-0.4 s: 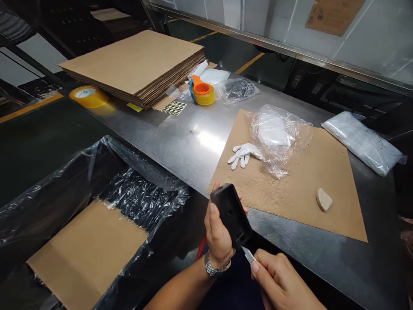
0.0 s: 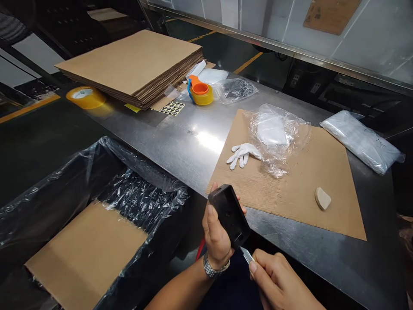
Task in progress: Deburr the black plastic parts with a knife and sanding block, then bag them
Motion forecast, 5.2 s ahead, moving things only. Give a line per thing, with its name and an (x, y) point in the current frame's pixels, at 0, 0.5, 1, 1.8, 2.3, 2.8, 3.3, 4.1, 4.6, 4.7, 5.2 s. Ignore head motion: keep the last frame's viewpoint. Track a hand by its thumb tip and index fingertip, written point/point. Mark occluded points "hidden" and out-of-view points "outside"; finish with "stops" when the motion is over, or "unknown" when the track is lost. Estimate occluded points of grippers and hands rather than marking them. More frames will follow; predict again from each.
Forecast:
black plastic housing: (229, 216) (229, 217) (225, 218) (214, 221) (219, 218) (228, 217) (229, 219) (231, 220) (233, 221) stops
cream-handled craft knife: (254, 265) (254, 266) (254, 264) (247, 264) (251, 261) (263, 249) (263, 254) (265, 254) stops
left hand: (209, 206)/(214, 184) (208, 209)/(212, 186) (201, 214)/(203, 190) (189, 228)/(190, 200) (194, 217)/(196, 193) (212, 198)/(228, 190) (211, 200)/(219, 184) (215, 201)/(220, 185) (214, 204)/(219, 186) (214, 206)/(220, 186) (216, 207)/(220, 187)
right hand: (247, 264)/(257, 287) (246, 263)/(255, 287) (250, 263)/(251, 284) (260, 266)/(249, 253) (268, 269)/(254, 248) (274, 257)/(263, 236) (268, 262)/(263, 242) (272, 261)/(265, 242) (275, 262)/(265, 245) stops

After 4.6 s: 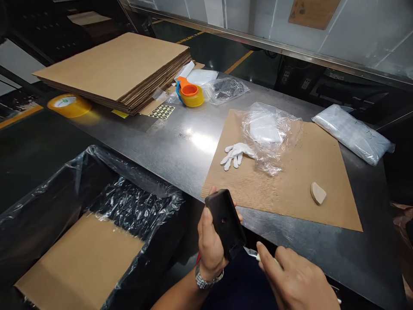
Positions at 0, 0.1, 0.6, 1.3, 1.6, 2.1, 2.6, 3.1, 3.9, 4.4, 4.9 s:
black plastic housing: (226, 224) (226, 224) (227, 225) (229, 223) (230, 223) (229, 223) (236, 220) (249, 232) (254, 251) (253, 251) (253, 255)
cream-handled craft knife: (259, 257) (259, 258) (260, 258) (261, 257) (263, 255) (262, 252) (289, 201) (298, 197) stops
left hand: (205, 208)/(211, 188) (205, 210)/(212, 189) (207, 211)/(213, 190) (214, 200)/(221, 188) (216, 200)/(223, 188) (214, 207)/(217, 190) (229, 197)/(246, 203) (248, 208)/(252, 221) (250, 217)/(268, 240) (253, 219)/(258, 233) unknown
right hand: (270, 262)/(261, 245) (270, 261)/(261, 244) (269, 264)/(261, 246) (269, 260)/(261, 244) (270, 256)/(267, 254) (263, 252)/(267, 264) (285, 200)/(281, 203) (239, 265)/(233, 252) (258, 221)/(251, 218) (244, 279)/(243, 250) (246, 270)/(246, 255)

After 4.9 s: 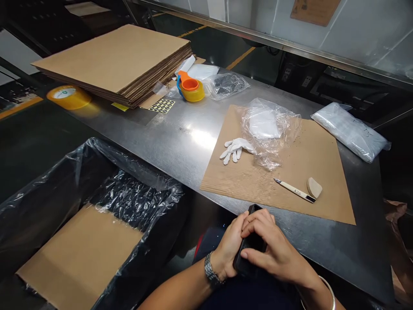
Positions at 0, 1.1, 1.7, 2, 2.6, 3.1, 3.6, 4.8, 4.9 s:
black plastic housing: (249, 241) (246, 232) (250, 238) (249, 236) (245, 224) (246, 222) (257, 222) (264, 189) (264, 189)
right hand: (242, 254)/(243, 240) (266, 206)/(260, 201) (257, 213)/(266, 224) (266, 195)/(266, 208) (258, 242)/(250, 237) (253, 238)/(258, 209) (266, 221)/(254, 208) (271, 137)/(273, 135) (269, 133)/(270, 130)

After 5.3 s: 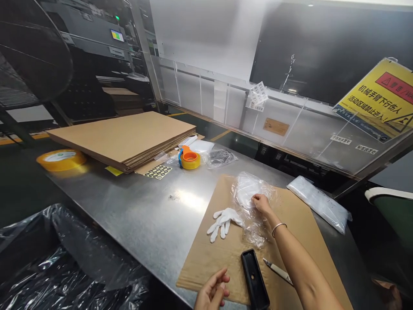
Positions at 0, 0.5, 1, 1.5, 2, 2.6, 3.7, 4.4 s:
black plastic housing: (255, 280) (255, 280) (255, 280) (255, 280) (255, 280) (255, 280) outside outside
small clear plastic bag: (252, 198) (246, 237) (249, 255) (241, 282) (247, 276) (245, 280) (223, 264) (243, 267)
right hand: (251, 198)/(251, 195) (251, 235)/(252, 242) (266, 242)/(258, 240) (259, 263)/(258, 269) (247, 280)/(256, 288) (252, 270)/(249, 275) outside outside

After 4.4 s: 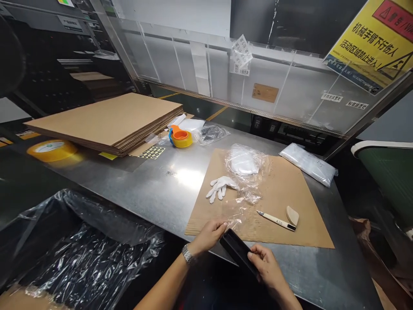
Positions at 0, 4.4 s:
left hand: (229, 223)/(228, 232) (256, 239)/(260, 220)
right hand: (248, 252)/(251, 260) (275, 245)/(258, 248)

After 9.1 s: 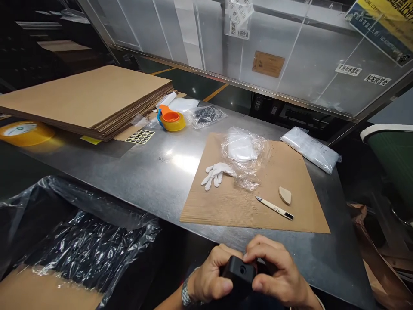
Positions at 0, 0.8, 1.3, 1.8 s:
black plastic housing: (239, 277) (238, 291) (245, 273) (243, 281)
left hand: (234, 285)/(242, 293) (249, 253)/(254, 274) (241, 243)/(261, 287) (239, 246)/(264, 282)
right hand: (255, 291)/(244, 266) (247, 297)/(232, 271) (256, 250)/(255, 231) (260, 260)/(257, 250)

